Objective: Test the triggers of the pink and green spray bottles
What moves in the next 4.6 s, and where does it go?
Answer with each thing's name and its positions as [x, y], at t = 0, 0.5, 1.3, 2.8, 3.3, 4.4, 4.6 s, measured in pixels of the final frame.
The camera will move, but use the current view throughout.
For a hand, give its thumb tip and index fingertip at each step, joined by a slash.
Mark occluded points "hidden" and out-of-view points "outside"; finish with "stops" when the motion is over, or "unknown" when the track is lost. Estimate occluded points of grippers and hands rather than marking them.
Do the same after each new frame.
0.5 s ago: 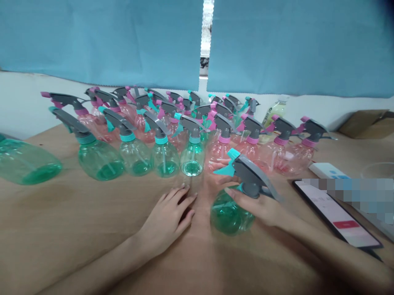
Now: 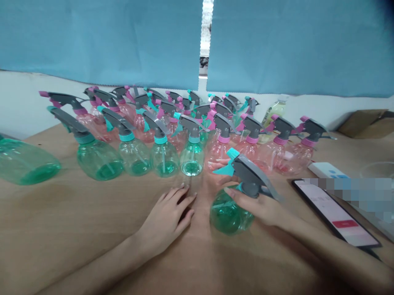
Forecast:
green spray bottle: [234, 203] [234, 204] [234, 203] [232, 204] [192, 201] [53, 178] [57, 169]
left hand: [191, 211]/[196, 198] [192, 210]/[196, 196] [192, 210]/[196, 197] [196, 220]/[199, 195] [195, 229]/[187, 190] [38, 187]/[29, 173] [48, 178]/[34, 166]
right hand: [227, 189]/[211, 166] [228, 189]/[212, 171] [230, 189]/[222, 188] [220, 186]/[215, 176] [170, 187]/[179, 183] [11, 140]/[42, 122] [43, 132]/[70, 118]

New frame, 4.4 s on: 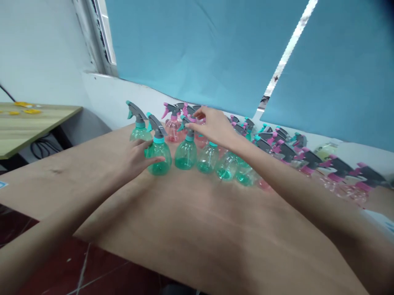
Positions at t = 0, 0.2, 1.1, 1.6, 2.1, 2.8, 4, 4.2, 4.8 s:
green spray bottle: [159, 153] [159, 148] [161, 143] stops
green spray bottle: [186, 151] [186, 150] [186, 165] [231, 195] [276, 210] [279, 208] [290, 206] stops
left hand: [164, 156]/[156, 146] [165, 152]/[157, 142] [187, 177]/[179, 154] [247, 220]/[239, 184] [308, 244]/[287, 201] [267, 204]/[269, 202] [266, 202]/[261, 208] [266, 199]/[261, 207] [264, 211]/[263, 201]
right hand: [188, 126]/[193, 119] [185, 125]/[193, 119] [182, 138]/[193, 143] [252, 196]/[255, 181] [293, 196]/[290, 179] [295, 191]/[289, 169] [305, 188]/[304, 184] stops

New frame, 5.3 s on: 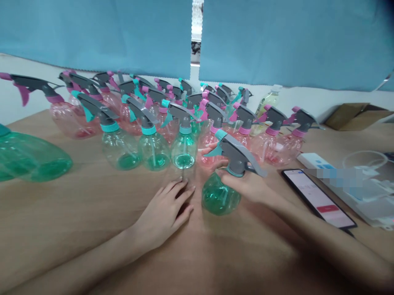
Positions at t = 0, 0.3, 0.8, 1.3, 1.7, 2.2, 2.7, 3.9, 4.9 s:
right hand: [220, 171]/[207, 159] [222, 170]/[213, 157] [222, 175]/[219, 168] [220, 179]/[206, 149] [212, 179]/[204, 158] [208, 182]/[212, 180] [211, 179]/[216, 183] [219, 180]/[215, 173] [218, 180]/[205, 157]

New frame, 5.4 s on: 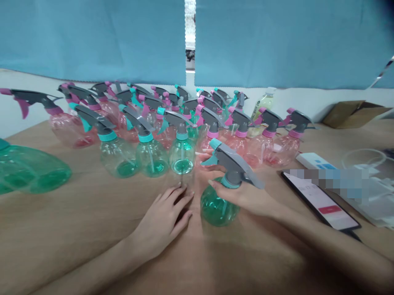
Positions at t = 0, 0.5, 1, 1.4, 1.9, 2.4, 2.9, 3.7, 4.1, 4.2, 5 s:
right hand: [213, 183]/[206, 157] [214, 183]/[207, 162] [214, 183]/[209, 163] [213, 183]/[207, 163] [215, 184]/[210, 167] [214, 181]/[212, 171] [218, 183]/[211, 169] [215, 181]/[211, 172] stops

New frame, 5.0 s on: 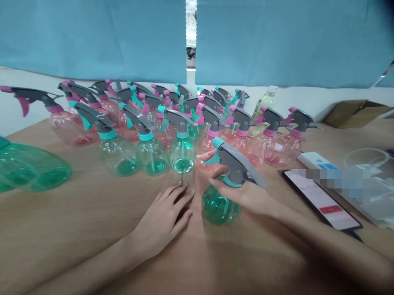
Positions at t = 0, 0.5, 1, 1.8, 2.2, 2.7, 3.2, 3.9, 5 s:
right hand: [217, 182]/[213, 173] [218, 182]/[215, 175] [215, 180]/[214, 178] [213, 180]/[210, 163] [215, 179]/[212, 166] [214, 179]/[210, 163] [215, 179]/[207, 157] [218, 182]/[214, 169] [215, 182]/[207, 156]

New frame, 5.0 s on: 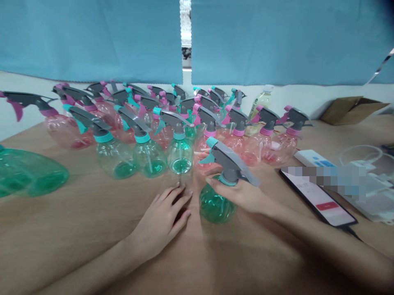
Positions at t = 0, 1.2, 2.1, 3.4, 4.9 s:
green spray bottle: [219, 194] [219, 195] [220, 195] [217, 196] [35, 196]
left hand: [189, 211]/[193, 194] [189, 211]/[193, 194] [189, 211]/[193, 193] [189, 211]/[193, 195] [47, 201]/[26, 184]
right hand: [212, 183]/[203, 157] [212, 181]/[211, 173] [213, 181]/[208, 167] [206, 181]/[202, 159] outside/[22, 129]

